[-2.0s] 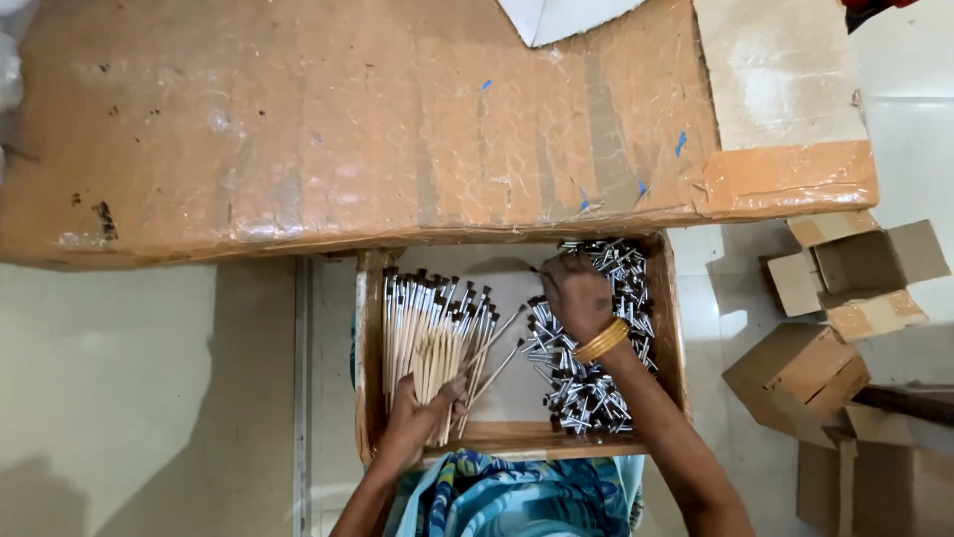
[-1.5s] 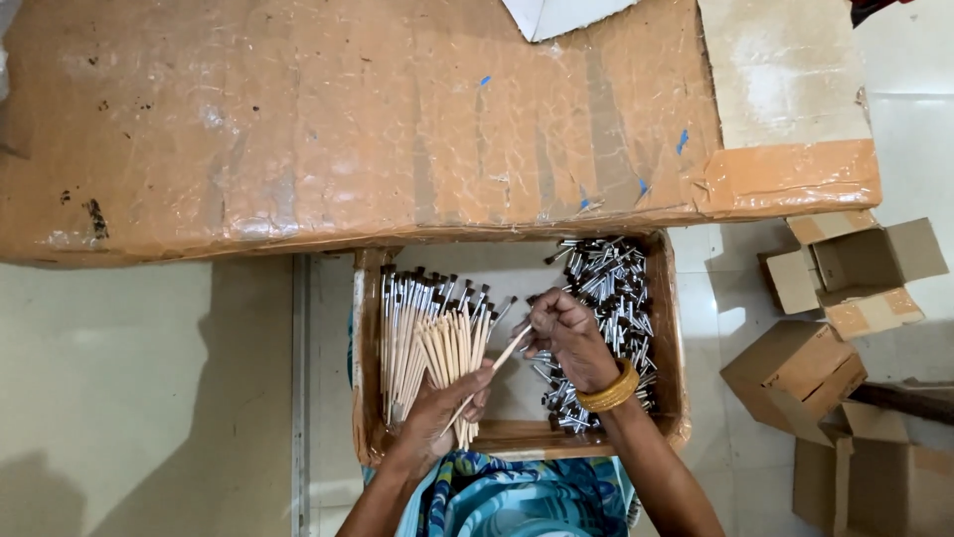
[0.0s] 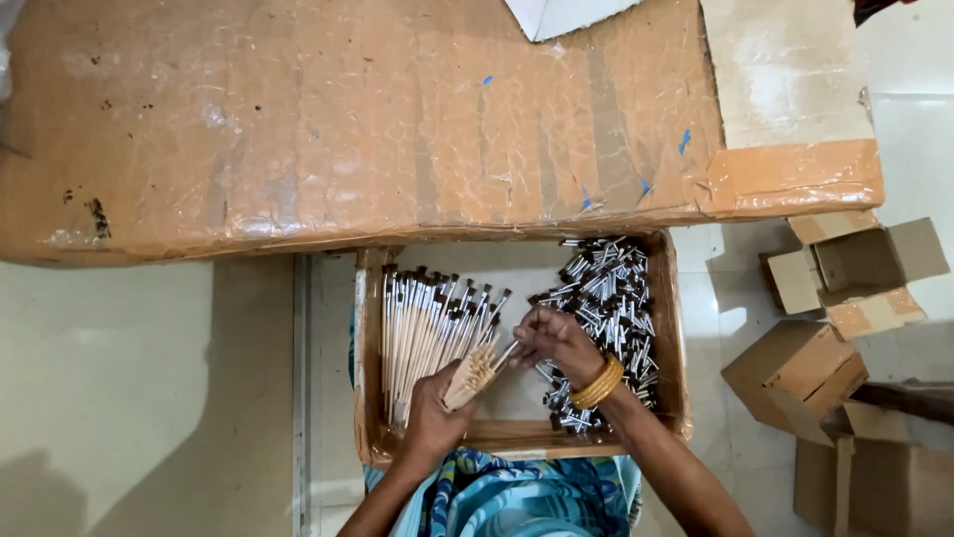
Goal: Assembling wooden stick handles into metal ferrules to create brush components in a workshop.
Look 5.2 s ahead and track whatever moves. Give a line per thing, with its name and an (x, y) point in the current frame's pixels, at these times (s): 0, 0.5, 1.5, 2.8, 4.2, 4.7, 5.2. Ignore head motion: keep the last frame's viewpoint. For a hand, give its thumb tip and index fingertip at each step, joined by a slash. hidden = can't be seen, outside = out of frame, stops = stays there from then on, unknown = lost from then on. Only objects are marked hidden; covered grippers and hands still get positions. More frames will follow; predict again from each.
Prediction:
bundle of wooden sticks: (471, 376) (439, 368) (463, 367) (489, 386) (455, 369) (441, 361) (437, 364)
wooden stick handle: hidden hidden (489, 389) (495, 362) hidden hidden hidden
left hand: (479, 393)/(483, 369) (460, 380)/(458, 373) (492, 382)/(498, 372) (474, 391)/(482, 367) (469, 380)/(451, 360) (459, 381)/(449, 362) (456, 379)/(451, 369)
right hand: (523, 329)/(522, 334) (558, 288)/(554, 280) (549, 319)/(542, 319) (536, 341)/(531, 337) unknown

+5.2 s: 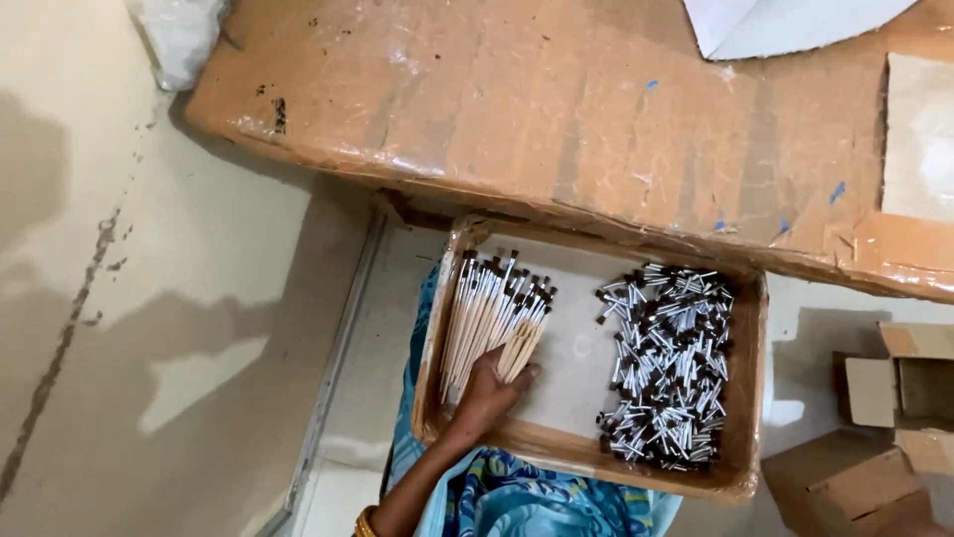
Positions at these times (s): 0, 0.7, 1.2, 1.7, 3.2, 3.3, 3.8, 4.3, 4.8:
bundle of wooden sticks: (519, 351) (528, 366) (526, 363) (509, 355) (523, 383) (500, 378) (516, 366) (522, 353) (542, 357)
pile of assembled brushes: (486, 313) (486, 313) (489, 325) (530, 317) stops
left hand: (535, 369)/(530, 359) (543, 385)/(537, 367) (539, 386)/(534, 372) (529, 374)/(529, 365) (514, 393)/(520, 359) (503, 390)/(502, 355) (515, 382)/(517, 356) (554, 371)/(553, 365) (570, 377)/(576, 375)
right hand: outside/(855, 528) (581, 254)/(549, 247) (544, 255)/(512, 266) (635, 310)/(628, 298) (590, 308)/(578, 310) (578, 288)/(563, 282) (605, 303)/(598, 284) (632, 318)/(627, 315) (632, 336)/(633, 339)

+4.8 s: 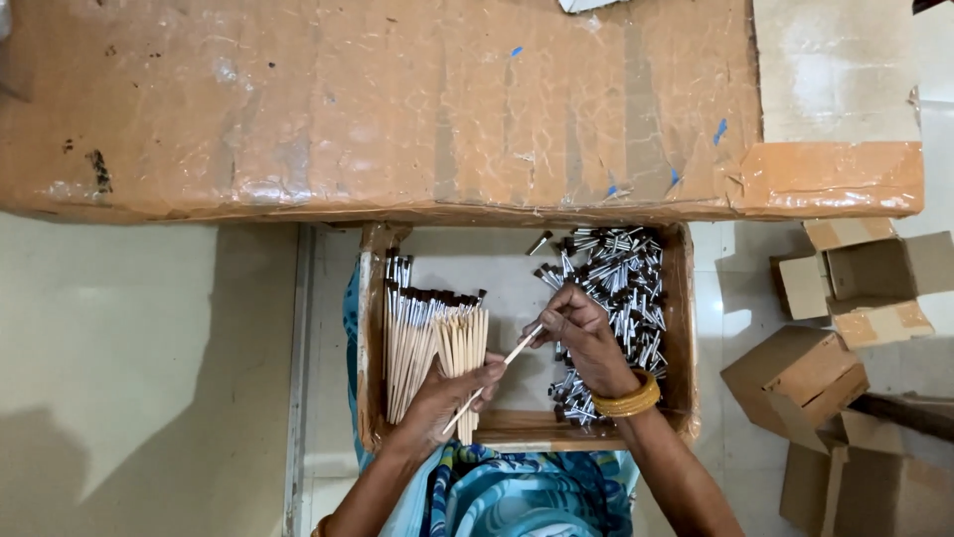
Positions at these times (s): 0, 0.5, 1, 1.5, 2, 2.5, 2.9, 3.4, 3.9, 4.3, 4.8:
bundle of wooden sticks: (464, 355) (472, 356) (422, 366) (446, 354) (489, 389) (415, 363) (448, 348) (450, 354) (432, 364) (458, 349) (460, 370)
wooden stick handle: (489, 379) (494, 362) (466, 368) hidden hidden hidden hidden hidden hidden hidden hidden
metal ferrule with bristles: (537, 331) (517, 337) (495, 310) hidden hidden hidden hidden hidden hidden hidden hidden
metal ferrule with bristles: (540, 242) (540, 242) (532, 246) (528, 314) (515, 340) (494, 322) hidden hidden hidden hidden hidden
metal ferrule with bristles: hidden hidden hidden hidden hidden hidden (535, 303) (528, 322) hidden hidden hidden
metal ferrule with bristles: hidden hidden hidden hidden hidden hidden hidden hidden hidden (534, 315) (514, 323)
left hand: (493, 371)/(503, 365) (496, 380)/(493, 359) (445, 379)/(447, 369) (474, 367)/(482, 353) (469, 402)/(485, 364) (437, 375)/(441, 370) (473, 361)/(484, 352) (479, 374)/(481, 359) (453, 370)/(447, 354) (485, 365)/(494, 353) (471, 380)/(474, 359)
right hand: (550, 314)/(552, 317) (532, 322)/(534, 326) (543, 258)/(533, 242) (544, 302)/(536, 302) (527, 327)/(524, 332) (561, 269)/(559, 262) (544, 295)/(540, 287) (537, 317)/(534, 317) (557, 262)/(560, 254) (549, 302)/(543, 302) (518, 296)/(518, 301)

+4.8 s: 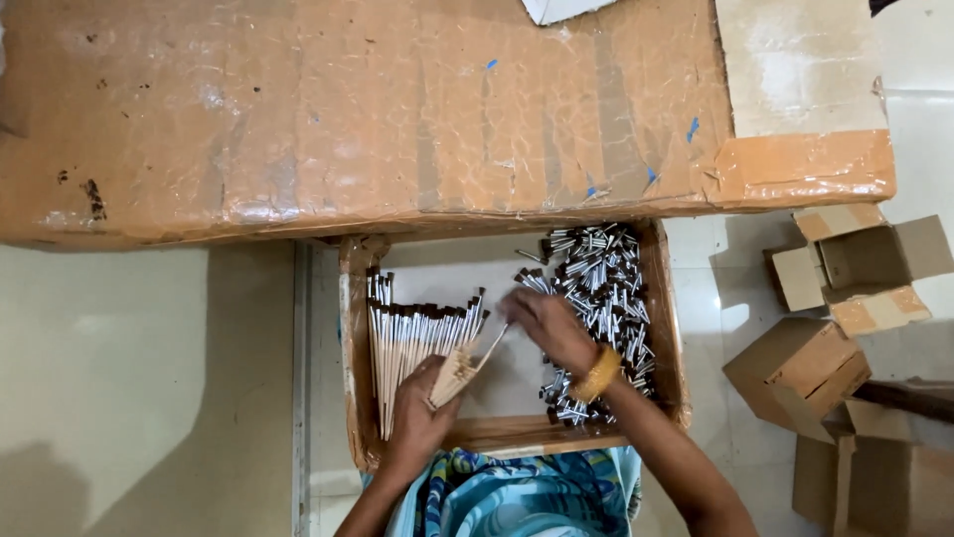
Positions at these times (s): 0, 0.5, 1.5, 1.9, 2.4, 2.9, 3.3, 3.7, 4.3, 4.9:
bundle of wooden sticks: (452, 379) (426, 368) (445, 386) (419, 377) (445, 364) (445, 387) (396, 370) (422, 370) (484, 397) (418, 379)
wooden stick handle: hidden (464, 363) (473, 387) (473, 387) hidden hidden hidden hidden hidden hidden
metal ferrule with bristles: hidden (521, 282) (505, 347) (505, 347) hidden hidden hidden hidden hidden hidden
metal ferrule with bristles: hidden hidden hidden hidden (528, 326) (490, 334) hidden hidden hidden hidden
wooden stick handle: hidden hidden hidden hidden hidden hidden hidden (455, 370) (488, 370) hidden
metal ferrule with bristles: hidden hidden hidden hidden hidden hidden hidden (540, 285) (511, 346) hidden
left hand: (464, 388)/(465, 367) (455, 378)/(461, 379) (454, 394)/(455, 377) (437, 387)/(438, 383) (471, 377)/(486, 368) (443, 394)/(446, 374) (418, 374)/(421, 364) (453, 378)/(459, 363) (477, 408)/(487, 372) (438, 388)/(442, 374)
right hand: (506, 303)/(507, 308) (520, 280)/(521, 276) (549, 280)/(543, 266) (560, 260)/(554, 247) (533, 313)/(533, 317) (520, 301)/(518, 297) (556, 266)/(557, 270) (540, 283)/(542, 280) (516, 330)/(517, 335) (569, 266)/(568, 271)

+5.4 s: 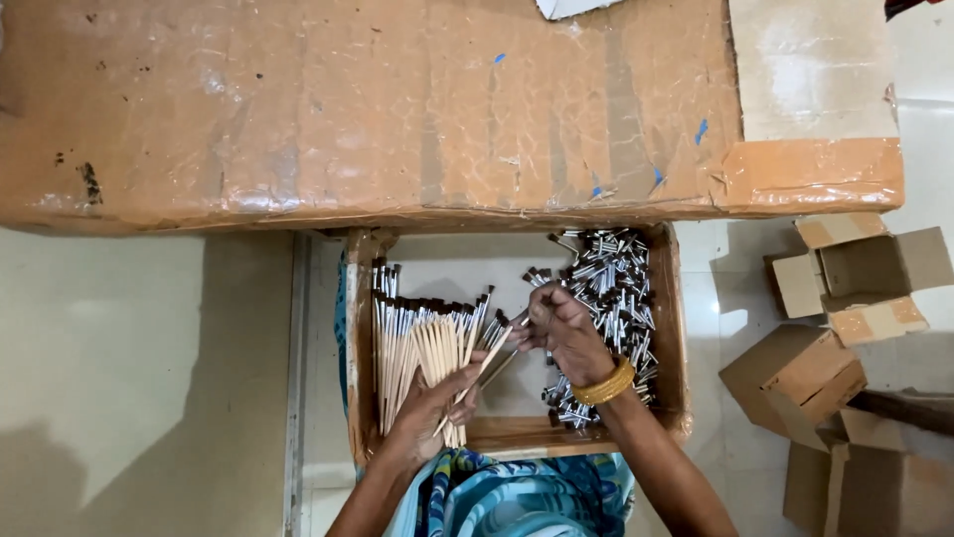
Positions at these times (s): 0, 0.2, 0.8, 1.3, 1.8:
bundle of wooden sticks: (440, 362) (447, 365) (416, 374) (444, 367) (460, 394)
wooden stick handle: (474, 379) (488, 368) (481, 400) (481, 400) hidden
metal ferrule with bristles: (522, 322) (526, 330) (521, 371) (521, 371) hidden
metal ferrule with bristles: hidden hidden hidden (521, 331) (503, 352)
left hand: (473, 373)/(483, 359) (477, 377)/(487, 369) (438, 381)/(426, 352) (472, 382)/(484, 372) (457, 399)/(465, 376)
right hand: (538, 305)/(531, 304) (528, 319)/(529, 319) (550, 262)/(553, 258) (532, 312)/(530, 316) (508, 335)/(507, 338)

